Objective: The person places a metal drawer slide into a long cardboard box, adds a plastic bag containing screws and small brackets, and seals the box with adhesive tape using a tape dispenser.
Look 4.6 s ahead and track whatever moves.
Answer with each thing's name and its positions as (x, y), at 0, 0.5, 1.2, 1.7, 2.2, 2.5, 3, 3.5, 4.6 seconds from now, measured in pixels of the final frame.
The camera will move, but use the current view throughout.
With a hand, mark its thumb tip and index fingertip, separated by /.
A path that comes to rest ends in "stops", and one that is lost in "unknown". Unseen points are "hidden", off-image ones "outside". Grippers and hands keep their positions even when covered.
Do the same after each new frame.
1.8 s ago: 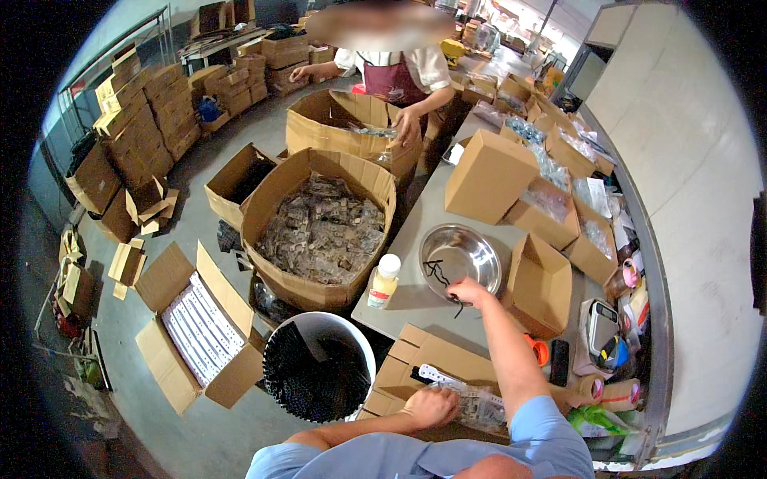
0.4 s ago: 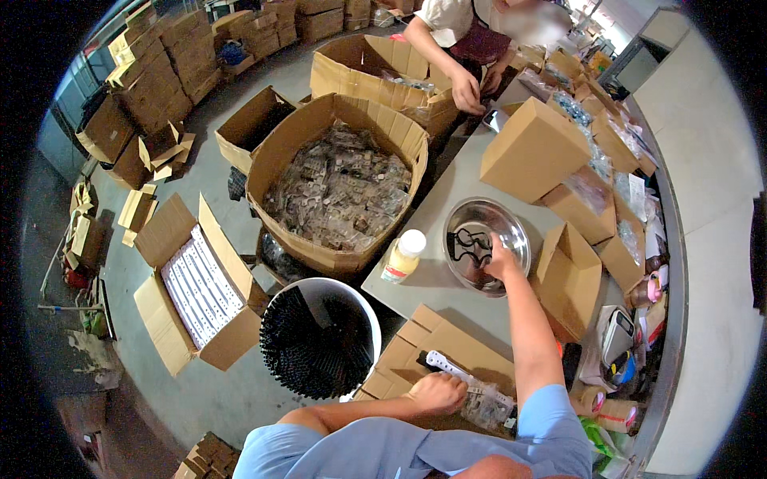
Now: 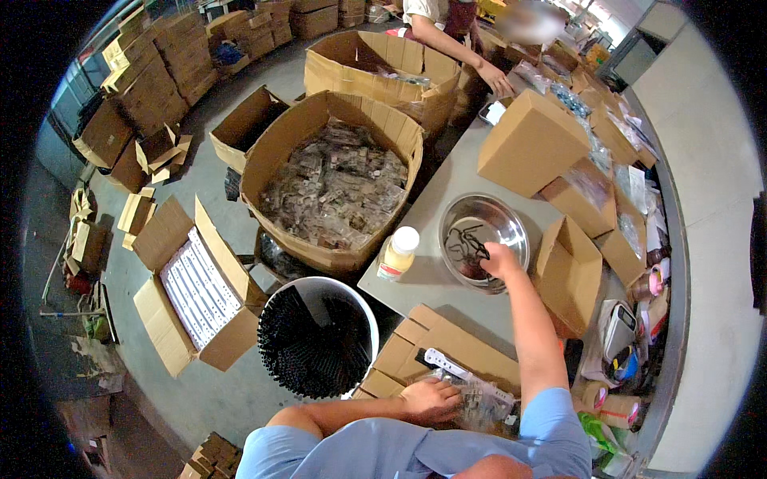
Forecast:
bunch of black wire hooks: (471, 249) (521, 372) (524, 411) (530, 410) (535, 411) (536, 407) (541, 416) (533, 420) (533, 420)
long cardboard box: (453, 371) (464, 396) (476, 408) (477, 408) (476, 404) (480, 402) (486, 408) (482, 408) (489, 406)
left hand: (451, 413)/(451, 400) (436, 411)/(437, 407) (444, 401)/(443, 392) (445, 404)/(450, 392) (448, 403)/(448, 392) (447, 403)/(446, 393) (444, 403)/(445, 390) (456, 401)/(464, 365) (476, 404)/(482, 373)
right hand: (485, 262)/(488, 251) (521, 384)/(526, 373) (527, 418)/(526, 406) (536, 410)/(536, 405) (536, 414)/(547, 405) (543, 405)/(552, 398) (544, 408)/(544, 406) (534, 393)/(552, 376) (520, 428)/(546, 407)

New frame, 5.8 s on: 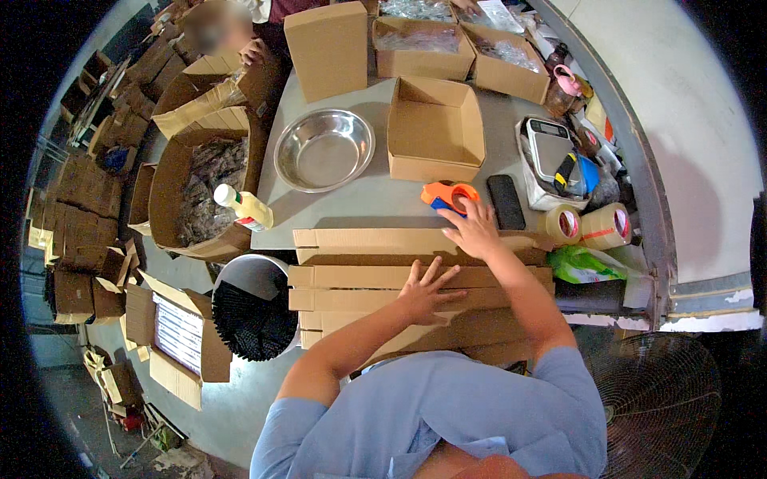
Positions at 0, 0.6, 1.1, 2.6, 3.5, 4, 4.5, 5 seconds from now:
long cardboard box: (422, 287) (419, 288) (424, 290) (403, 285) (408, 284) (381, 295) (381, 294) (387, 289)
orange and blue tape dispenser: (449, 198) (512, 270) (509, 284) (347, 272) (367, 349) (359, 327) stops
left hand: (447, 322)/(466, 292) (462, 310)/(481, 286) (477, 311)/(490, 290) (361, 305)/(371, 279) (393, 306)/(395, 258) (364, 310)/(341, 294) (332, 285)/(312, 294) (333, 279)/(334, 280)
right hand: (447, 235)/(446, 213) (513, 256)/(509, 245) (508, 273)/(506, 262) (380, 261)/(387, 245) (411, 313)/(416, 296) (376, 274)/(366, 248) (319, 275)/(320, 269) (317, 263)/(320, 257)

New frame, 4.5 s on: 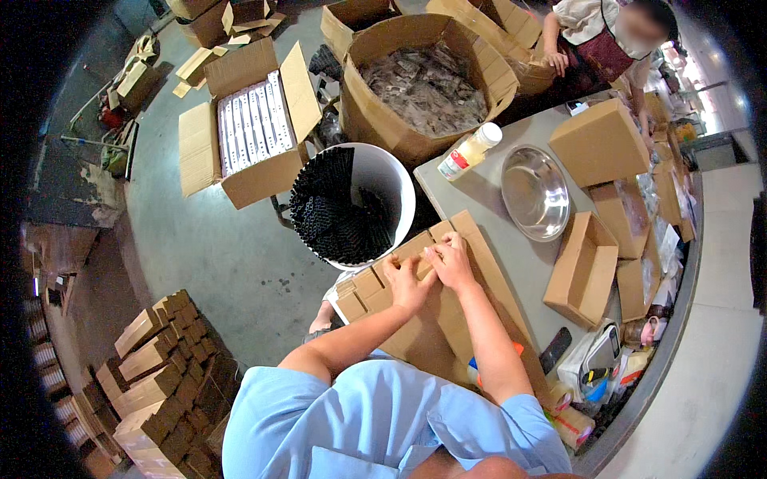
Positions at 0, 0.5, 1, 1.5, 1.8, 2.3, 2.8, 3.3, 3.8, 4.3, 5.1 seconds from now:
long cardboard box: (453, 317) (458, 319) (465, 320) (460, 320) (458, 320) (457, 331) (457, 323) (458, 339) stops
orange and blue tape dispenser: (491, 364) (491, 364) (498, 363) (439, 285) (445, 281) (447, 294) (478, 315) (456, 305) (457, 308) (462, 314) (455, 303)
left hand: (430, 268)/(408, 253) (437, 266)/(432, 264) (440, 266)/(435, 260) (432, 236)/(440, 251) (431, 240)/(435, 252) (440, 258)/(439, 262) (441, 266)/(442, 269) (451, 285)/(445, 274) (450, 283)/(447, 278) (447, 274)/(443, 273) (449, 264)/(449, 273)
right hand: (431, 251)/(433, 246) (440, 242)/(443, 238) (477, 360)/(490, 353) (446, 302)/(467, 289) (447, 302)/(467, 286) (462, 304)/(476, 282) (507, 308)/(490, 306) (484, 303)/(473, 298) (483, 307)/(473, 299) (487, 317)/(476, 311) (456, 326)/(472, 298)

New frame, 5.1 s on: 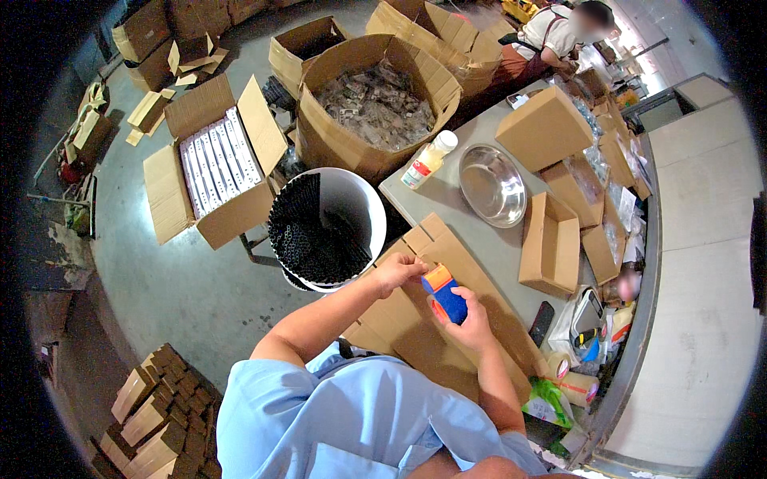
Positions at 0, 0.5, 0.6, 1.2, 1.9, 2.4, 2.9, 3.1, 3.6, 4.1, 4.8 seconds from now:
long cardboard box: (451, 327) (451, 327) (451, 327) (452, 320) (461, 320) (473, 338) (469, 366) (481, 370) (482, 368) (471, 364) (468, 366)
orange and blue tape dispenser: (443, 295) (449, 298) (446, 296) (451, 301) (454, 307) (505, 370) (467, 369) (467, 369) (467, 369) (467, 369) (463, 374)
left hand: (428, 265)/(429, 273) (433, 267)/(430, 274) (431, 267)/(428, 274) (409, 254)/(402, 256) (421, 274)/(409, 260) (445, 345)/(473, 314) (399, 339)/(423, 314) (462, 346)/(474, 331) (490, 372)/(499, 366) (480, 371)/(484, 360) (475, 380)/(473, 377)
right hand: (446, 318)/(455, 290) (452, 321)/(458, 291) (450, 320)/(457, 291) (461, 324)/(456, 297) (468, 332)/(456, 306) (505, 388)/(505, 366) (475, 394)/(492, 399) (477, 376)/(495, 384) (472, 370)/(482, 374) (468, 370)/(474, 379) (469, 383)/(465, 374)

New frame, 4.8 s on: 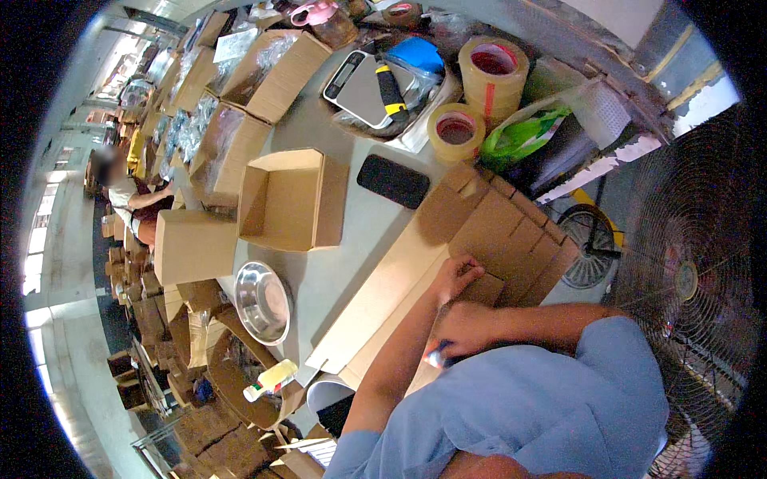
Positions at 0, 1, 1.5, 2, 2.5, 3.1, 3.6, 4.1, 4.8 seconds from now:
long cardboard box: (441, 323) (443, 327) (437, 343) (432, 369) (457, 406) outside outside outside hidden
orange and blue tape dispenser: (441, 350) (518, 221) (523, 245) stops
left hand: (477, 272)/(476, 270) (509, 286)/(494, 259) (406, 387)/(383, 384) (367, 433)/(369, 420) (373, 426)/(374, 406) (523, 459)/(527, 438) outside (548, 465)/(557, 453) (515, 418)/(510, 413)
right hand: (449, 351)/(445, 340) (517, 239)/(525, 221) (473, 272)/(477, 243) (478, 277)/(476, 264) (542, 371)/(532, 361) outside outside outside (582, 451)/(579, 445)

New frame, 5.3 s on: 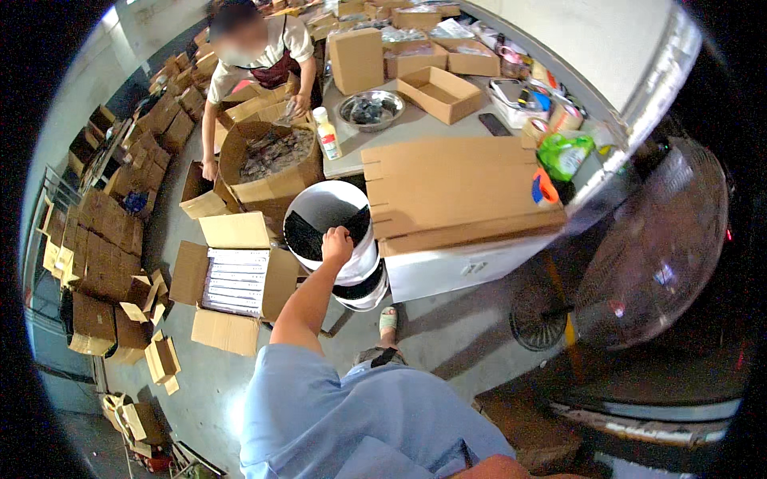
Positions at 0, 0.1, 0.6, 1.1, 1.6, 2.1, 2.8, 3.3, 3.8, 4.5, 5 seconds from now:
orange and blue tape dispenser: (544, 188) (544, 188) (544, 188) (544, 188) (544, 188) (544, 188) (544, 188) (544, 188) (544, 188) (546, 200) (457, 124)
bunch of black rods: hidden hidden hidden (340, 207) (367, 161) (444, 178) (439, 175) (443, 173) (447, 177) (453, 182) (453, 182)
white metal drawer slide: hidden hidden hidden hidden hidden hidden (239, 272) (356, 197) (427, 187) (429, 185) (430, 181)
left hand: (349, 240)/(348, 234) (342, 232)/(344, 223) (351, 238)/(359, 231) (348, 206)/(349, 203) (314, 176)/(348, 171) (281, 251)/(276, 255) (259, 268)/(260, 278) (371, 236)/(360, 234) (394, 198)/(393, 187) stops
right hand: (496, 406)/(494, 406) (494, 393)/(491, 393) (488, 328)/(486, 332) (477, 238)/(477, 233) (423, 178)/(412, 155) (453, 186)/(449, 176) (441, 196)/(439, 182) (441, 190)/(441, 170) unknown

